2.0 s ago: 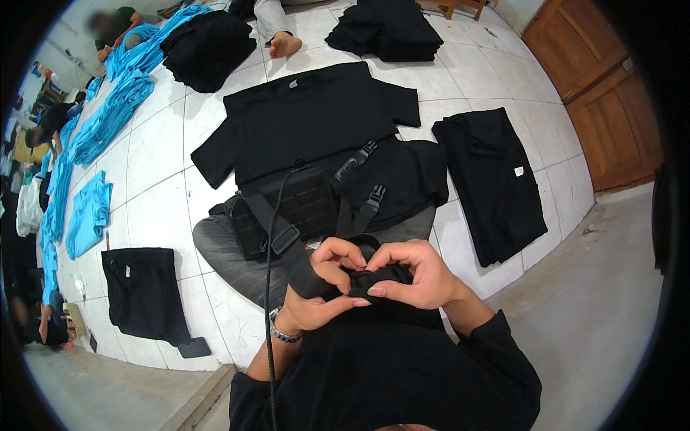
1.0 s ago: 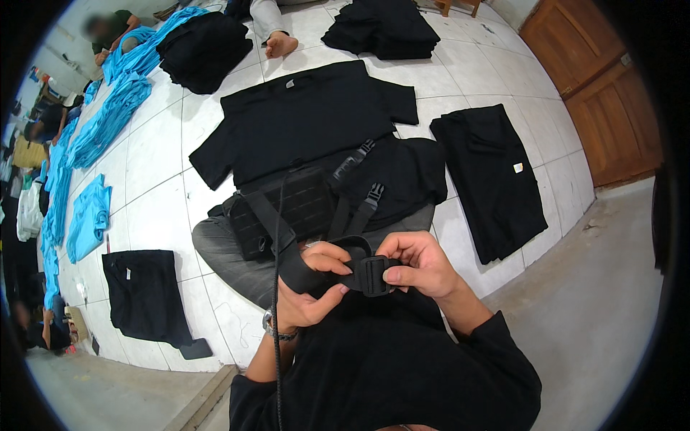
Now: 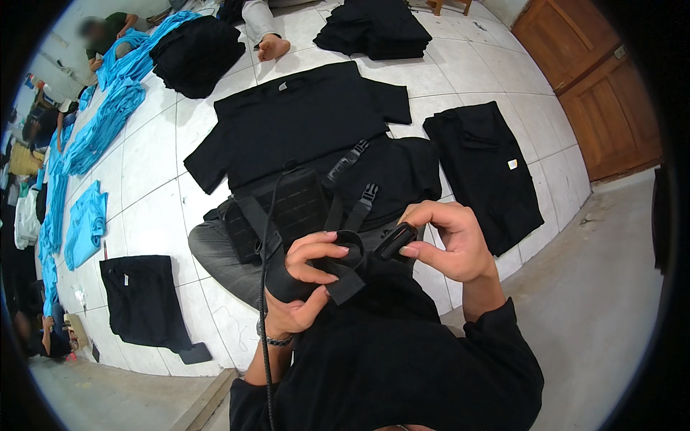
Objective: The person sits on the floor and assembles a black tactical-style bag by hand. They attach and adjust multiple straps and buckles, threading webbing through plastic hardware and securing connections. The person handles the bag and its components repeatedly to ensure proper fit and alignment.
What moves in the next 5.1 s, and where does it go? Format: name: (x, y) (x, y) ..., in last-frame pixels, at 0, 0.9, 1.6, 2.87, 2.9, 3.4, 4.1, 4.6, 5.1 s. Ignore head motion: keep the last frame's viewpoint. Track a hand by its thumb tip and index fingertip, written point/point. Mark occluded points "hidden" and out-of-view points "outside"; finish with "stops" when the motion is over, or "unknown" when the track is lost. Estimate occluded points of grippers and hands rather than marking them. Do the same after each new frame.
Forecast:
black tactical bag with straps: (277, 213) (277, 216) (277, 215) (268, 222) (268, 222) (267, 220) (264, 222) (258, 221) (297, 222)
black plastic buckle: (395, 241) (406, 272) (400, 266) (400, 286) (399, 286) (400, 290) (416, 300) (449, 293) (508, 227)
left hand: (332, 285)/(330, 279) (332, 286)/(332, 279) (340, 283)/(340, 274) (361, 306)/(366, 299) (362, 306)/(367, 299) (363, 304)/(366, 297) (337, 328)/(351, 302) (225, 355)/(292, 222) (246, 316)/(277, 222)
right hand: (406, 251)/(400, 236) (403, 287)/(402, 264) (390, 293)/(390, 247) (394, 307)/(398, 283) (394, 307)/(398, 283) (393, 316)/(395, 282) (405, 301)/(420, 285) (462, 264)/(466, 250) (509, 182)/(505, 190)

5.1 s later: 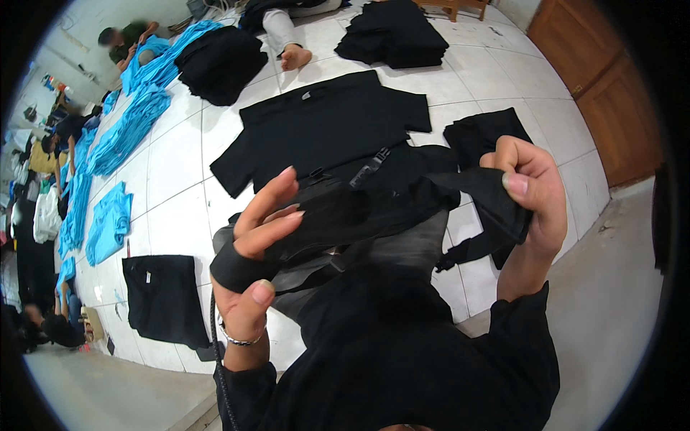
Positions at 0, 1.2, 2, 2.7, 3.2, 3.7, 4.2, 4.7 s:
black plastic buckle: (515, 224) (398, 261) (386, 270) (383, 266) (366, 305) (340, 301) (340, 287) (337, 253)
left hand: (267, 300)/(300, 217) (376, 264)/(384, 253) (368, 279)/(373, 271) (373, 283)/(377, 269) (356, 309)/(357, 303) (328, 309)/(335, 289) (320, 293)/(331, 281) (315, 261)/(325, 250)
right hand: (514, 180)/(513, 189) (384, 246)/(397, 244) (400, 242)/(396, 241) (380, 243)/(374, 238) (390, 212)/(373, 213) (360, 211)/(376, 210) (344, 243)/(338, 257) (416, 224)/(390, 194)

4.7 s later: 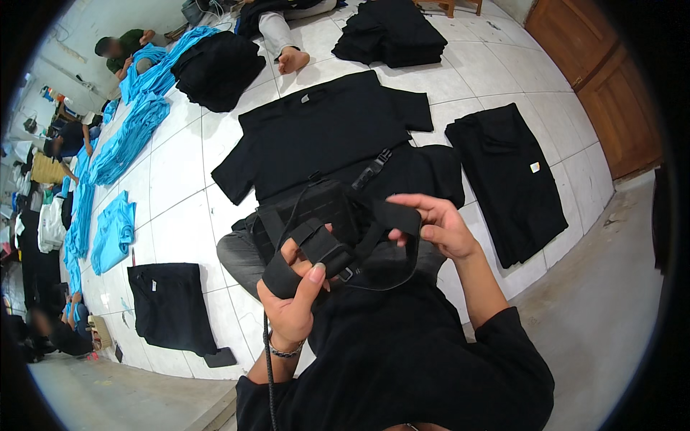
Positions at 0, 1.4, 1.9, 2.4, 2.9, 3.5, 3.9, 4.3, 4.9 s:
black plastic buckle: (339, 262) (339, 254) (342, 253) (348, 262) (354, 266) (362, 259) (362, 257) (366, 261) (370, 263)
left hand: (316, 271)/(326, 259) (304, 259)/(325, 238) (315, 256)/(332, 243) (321, 266)/(330, 271) (336, 267)/(338, 275) (346, 266)/(348, 269) (341, 263)/(349, 265) (349, 271)/(353, 263) (357, 278)/(353, 254)
right hand: (419, 229)/(392, 198) (368, 253)/(361, 244) (364, 264)/(357, 251) (367, 266)/(364, 265) (371, 285)/(361, 268) (382, 265)/(384, 259) (376, 262)/(381, 257) (379, 258)/(385, 257) (379, 259)/(374, 248)

